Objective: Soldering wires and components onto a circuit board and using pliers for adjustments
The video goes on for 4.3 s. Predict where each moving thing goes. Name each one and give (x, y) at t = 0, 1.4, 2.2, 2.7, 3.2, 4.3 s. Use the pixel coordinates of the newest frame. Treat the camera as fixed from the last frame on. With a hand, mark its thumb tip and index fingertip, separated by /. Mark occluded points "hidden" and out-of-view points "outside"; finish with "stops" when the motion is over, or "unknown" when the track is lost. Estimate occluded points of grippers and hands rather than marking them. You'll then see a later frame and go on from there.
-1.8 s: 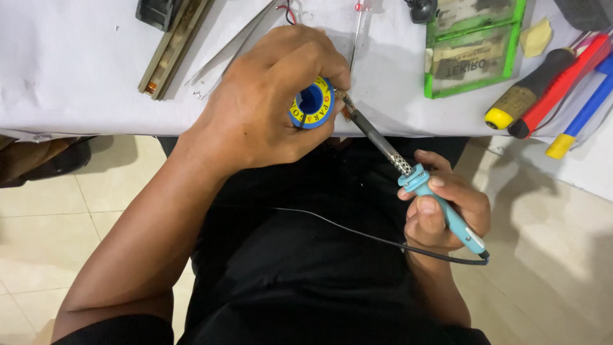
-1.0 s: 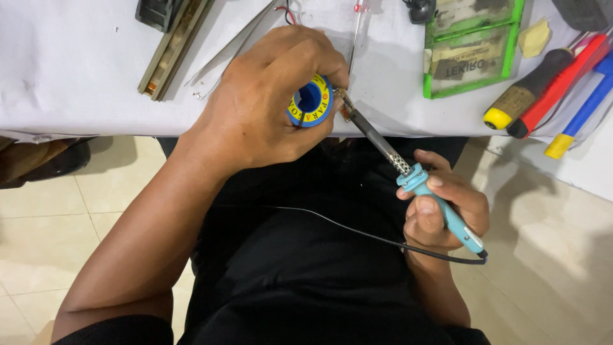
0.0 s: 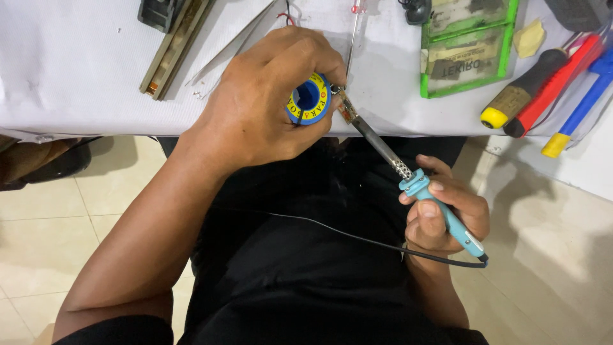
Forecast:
light blue soldering iron: (414, 183) (440, 234) (441, 244) (579, 287) outside (471, 285)
blue solder spool with yellow label: (307, 99) outside outside stops
narrow circuit board with red and black wires: (341, 106) (341, 106) (343, 120) (499, 304) outside outside
left hand: (325, 99)/(337, 83) outside (328, 120)/(352, 104) (453, 286)/(481, 272) outside outside/(327, 227)
right hand: (431, 202)/(438, 193) (454, 251)/(446, 234) (456, 265)/(459, 245) (463, 299)/(538, 322) (508, 331)/outside (495, 320)/(469, 284)

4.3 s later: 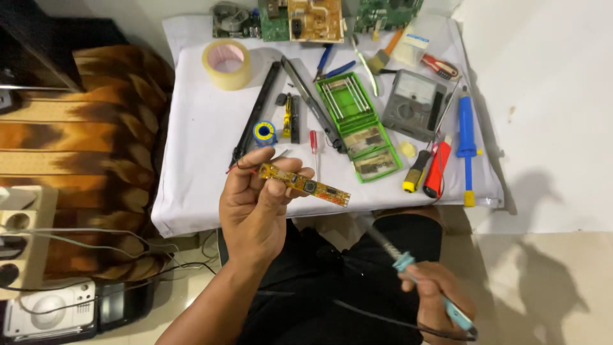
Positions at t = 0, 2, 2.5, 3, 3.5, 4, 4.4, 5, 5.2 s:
light blue soldering iron: (404, 263) hidden (435, 237) (414, 277) (418, 280) (411, 285) (411, 285) (416, 279) (416, 279)
narrow circuit board with red and black wires: (305, 185) hidden (281, 173) (297, 196) (307, 198) (321, 206) (323, 207) hidden hidden
left hand: (276, 184)/(269, 156) (347, 221)/(356, 188) (276, 175)/(271, 149) (286, 194)/(275, 154) (299, 196)/(289, 155) (312, 207)/(297, 167) (315, 208)/(303, 167) (300, 213)/(305, 206) (327, 248)/(353, 227)

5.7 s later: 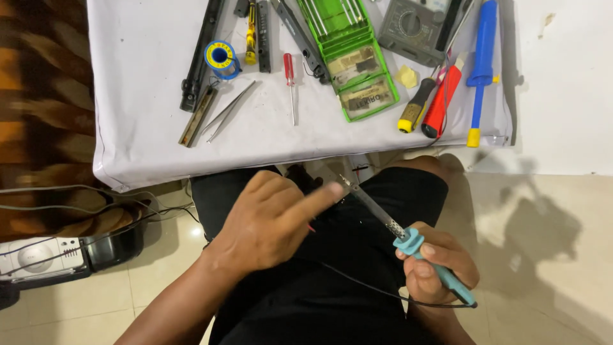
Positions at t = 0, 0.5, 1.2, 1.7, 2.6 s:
light blue soldering iron: (409, 241) (405, 243) (393, 238) (386, 241) (435, 210)
left hand: (309, 206)/(335, 186) (303, 209)/(338, 177) (252, 160)/(256, 116) (270, 179)/(294, 144) (324, 198)/(332, 183)
right hand: (424, 267)/(424, 251) (410, 258)/(422, 256) (401, 264)/(413, 239) (389, 259)/(389, 255) (460, 221)/(443, 219)

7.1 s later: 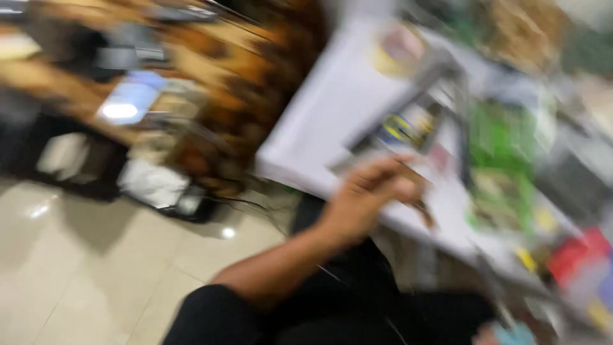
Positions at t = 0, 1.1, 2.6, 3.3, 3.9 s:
narrow circuit board with red and black wires: (418, 196) (423, 237) (432, 243) (433, 239) (435, 237)
left hand: (412, 188)/(418, 189) (419, 224)/(424, 195) (428, 238)/(438, 203) (431, 233)/(440, 199) (434, 230)/(443, 196)

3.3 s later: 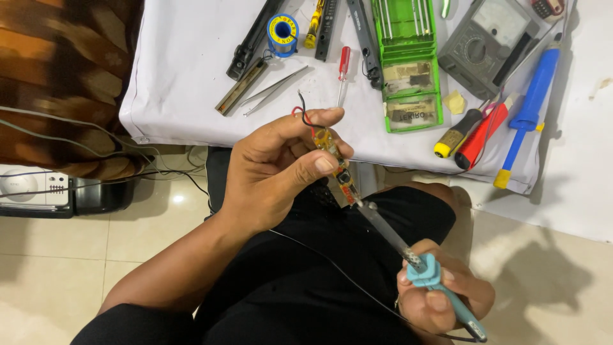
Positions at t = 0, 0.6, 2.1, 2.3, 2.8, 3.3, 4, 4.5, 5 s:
light blue soldering iron: (423, 271) (424, 267) (426, 270) (426, 271) (427, 271) (444, 274) (445, 273) (431, 273) (430, 272)
narrow circuit board with red and black wires: (338, 169) (340, 166) (339, 170) (339, 171) (339, 171) (325, 150) (328, 156) (333, 169) (338, 172)
left hand: (333, 162)/(337, 114) (335, 159)/(339, 110) (333, 162)/(335, 113) (333, 163)/(336, 114) (332, 163)/(336, 115) (313, 136)/(308, 101) (316, 140)/(315, 104) (327, 158)/(328, 108) (333, 163)/(336, 109)
right hand: (440, 288)/(446, 276) (441, 285)/(447, 274) (442, 287)/(447, 275) (443, 288)/(449, 276) (443, 290)/(449, 278) (460, 275)/(460, 288) (460, 290)/(466, 283) (455, 296)/(455, 282) (450, 293)/(454, 280)

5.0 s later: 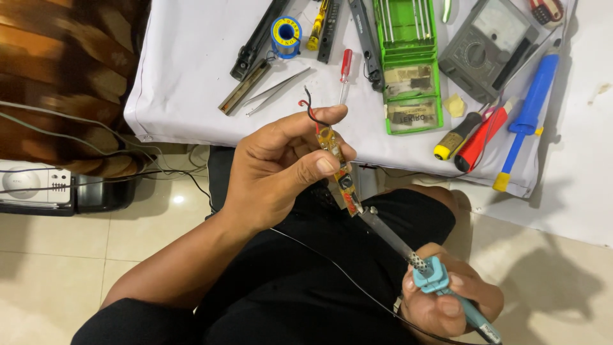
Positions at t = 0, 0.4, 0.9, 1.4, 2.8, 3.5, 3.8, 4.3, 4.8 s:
light blue soldering iron: (430, 274) (432, 275) (432, 273) (433, 274) (430, 237) (437, 269) stops
narrow circuit board with red and black wires: (340, 172) (342, 173) (342, 173) (342, 173) (319, 132) (339, 167) (341, 170) stops
left hand: (336, 164)/(339, 112) (337, 164)/(341, 113) (338, 165)/(343, 112) (337, 164)/(342, 111) (298, 118)/(291, 85) (329, 156)/(331, 109) (334, 164)/(336, 115) stops
right hand: (449, 295)/(454, 282) (451, 295)/(454, 281) (451, 296)/(456, 282) (452, 294)/(456, 282) (446, 253)/(450, 245) (457, 290)/(458, 279) (455, 292)/(457, 279) (453, 290)/(454, 277) (452, 288)/(453, 278)

